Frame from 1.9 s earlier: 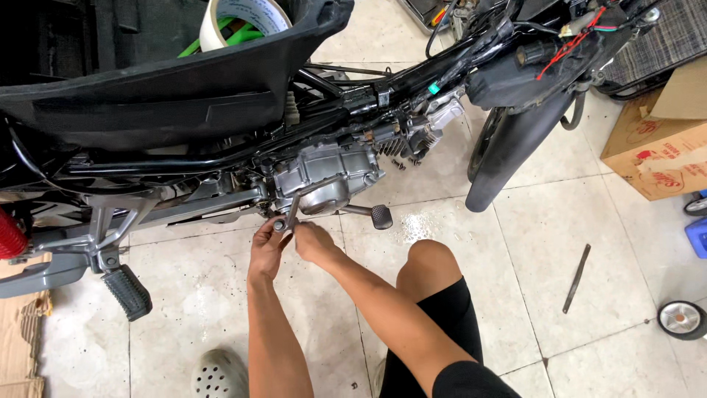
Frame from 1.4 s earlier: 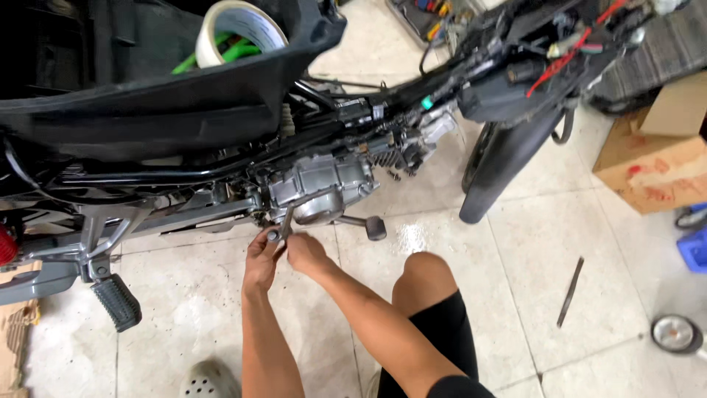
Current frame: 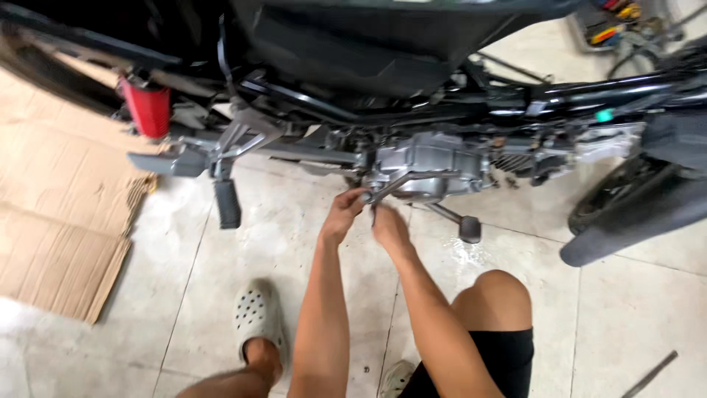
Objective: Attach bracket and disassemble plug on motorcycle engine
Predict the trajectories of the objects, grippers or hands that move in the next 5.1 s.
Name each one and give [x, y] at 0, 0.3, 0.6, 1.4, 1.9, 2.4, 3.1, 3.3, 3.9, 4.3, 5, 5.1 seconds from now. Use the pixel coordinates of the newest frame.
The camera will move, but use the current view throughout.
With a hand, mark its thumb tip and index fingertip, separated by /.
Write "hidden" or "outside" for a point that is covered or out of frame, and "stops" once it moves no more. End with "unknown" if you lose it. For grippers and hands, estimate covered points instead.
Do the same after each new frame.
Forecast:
small silver wrench: hidden [358, 231] [360, 231] [367, 229] hidden hidden [328, 239] [316, 245] [314, 249] [345, 227] [343, 232] [352, 227]
metal kick-start lever: [407, 177] [418, 177] [410, 179] [419, 182] [428, 182] [431, 181] [433, 176] [432, 179] [435, 176] [437, 181] [426, 187] [424, 186]
right hand: [368, 219]/[368, 218] [361, 227]/[360, 224] [367, 219]/[369, 219] [369, 222]/[368, 222] [363, 223]/[366, 224] [368, 221]/[369, 222] [359, 225]/[363, 223] [353, 230]/[355, 228] [349, 238]/[355, 232] [367, 224]/[371, 223] [354, 244]/[360, 236] [360, 237]/[365, 232]

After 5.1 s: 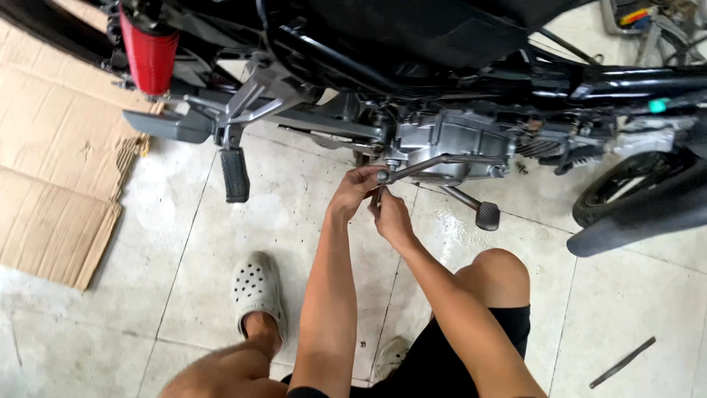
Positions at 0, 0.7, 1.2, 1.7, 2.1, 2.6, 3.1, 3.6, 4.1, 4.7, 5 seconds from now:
small silver wrench: [379, 198] [376, 197] [376, 190] hidden hidden hidden [370, 206] [423, 229] stops
metal kick-start lever: [440, 159] [428, 158] [404, 157] [436, 147] [436, 151] [403, 147] [424, 154] [406, 155] hidden hidden hidden
elbow-shaped spark plug cap: hidden hidden hidden hidden hidden hidden hidden [545, 156] [534, 158] [538, 206] [558, 218]
black ignition cable: hidden hidden hidden hidden hidden hidden hidden hidden hidden [532, 177] [567, 185]
left hand: [384, 173]/[387, 169] [382, 174]/[382, 169] [371, 180]/[375, 174] [390, 169]/[382, 166] [389, 170]/[381, 165] [385, 168]/[376, 166] [388, 178]/[373, 167] [449, 174]/[431, 141] [485, 167]/[486, 151] [487, 172]/[493, 171] [485, 170]/[492, 169]
right hand: [367, 209]/[373, 204] [351, 204]/[363, 205] [369, 191]/[372, 200] [353, 199]/[359, 194] [345, 198]/[353, 199] [354, 199]/[367, 202] [364, 211]/[367, 212] [535, 186]/[520, 187] [548, 153]/[542, 161] [542, 205]/[545, 206] [570, 215]/[577, 220]

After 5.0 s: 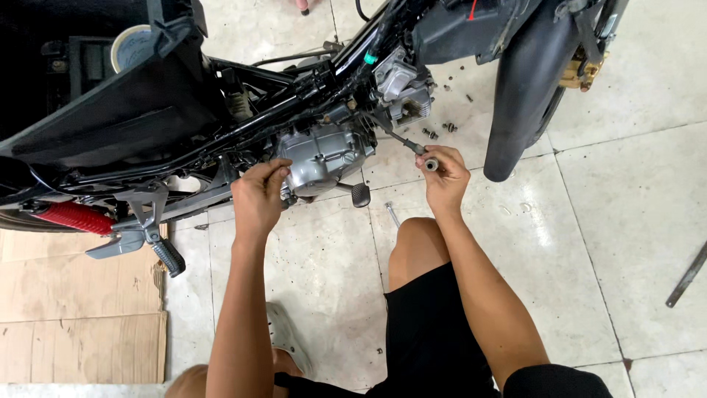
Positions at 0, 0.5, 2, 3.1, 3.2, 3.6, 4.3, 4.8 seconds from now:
elbow-shaped spark plug cap: [429, 160] [420, 161] [438, 239] [555, 289] [541, 288] [544, 306] [479, 205] [386, 163]
black ignition cable: [395, 136] [381, 139] [375, 137] [376, 129] [378, 131] [376, 131] [386, 132] [395, 137]
left hand: [287, 169]/[292, 165] [293, 167]/[293, 163] [376, 147]/[388, 159] [395, 161]/[396, 156] [395, 161]/[396, 157] [394, 159]/[395, 155] [401, 149]/[401, 144] [410, 150]/[413, 146]
right hand: [418, 156]/[423, 157] [401, 161]/[409, 162] [423, 237]/[441, 242] [545, 283]/[547, 280] [544, 288]/[545, 281] [539, 308]/[551, 302] [482, 210]/[489, 206] [382, 169]/[386, 164]

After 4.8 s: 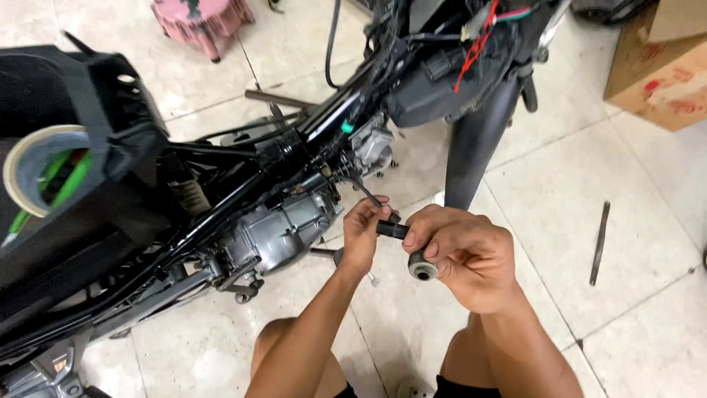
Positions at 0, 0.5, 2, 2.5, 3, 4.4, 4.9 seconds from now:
elbow-shaped spark plug cap: [411, 245] [521, 193] hidden outside outside [270, 310] [541, 320]
left hand: [386, 205]/[386, 199] [391, 204]/[392, 200] [394, 192]/[393, 188] outside [102, 217]/[13, 202] outside [513, 372]/[558, 356]
right hand: [425, 262]/[429, 256] [523, 231]/[549, 222] unknown

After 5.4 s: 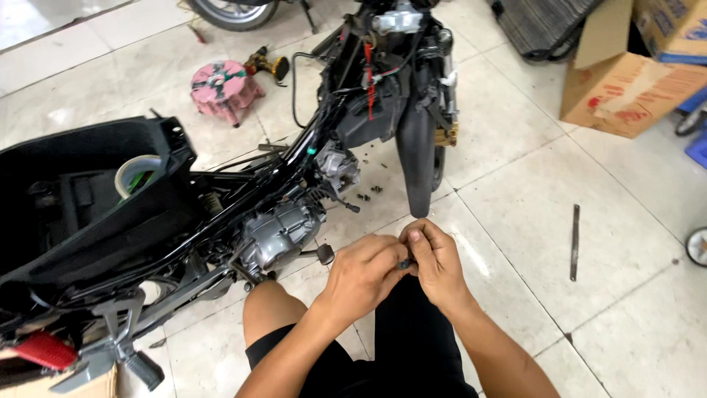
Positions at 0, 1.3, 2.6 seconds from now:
elbow-shaped spark plug cap: [407, 262] [194, 288] [151, 302]
left hand: [409, 264]/[404, 257] [179, 314]/[177, 335] [162, 323]/[138, 352]
right hand: [413, 229]/[397, 244] [199, 215]/[179, 248] [147, 228]/[141, 265]

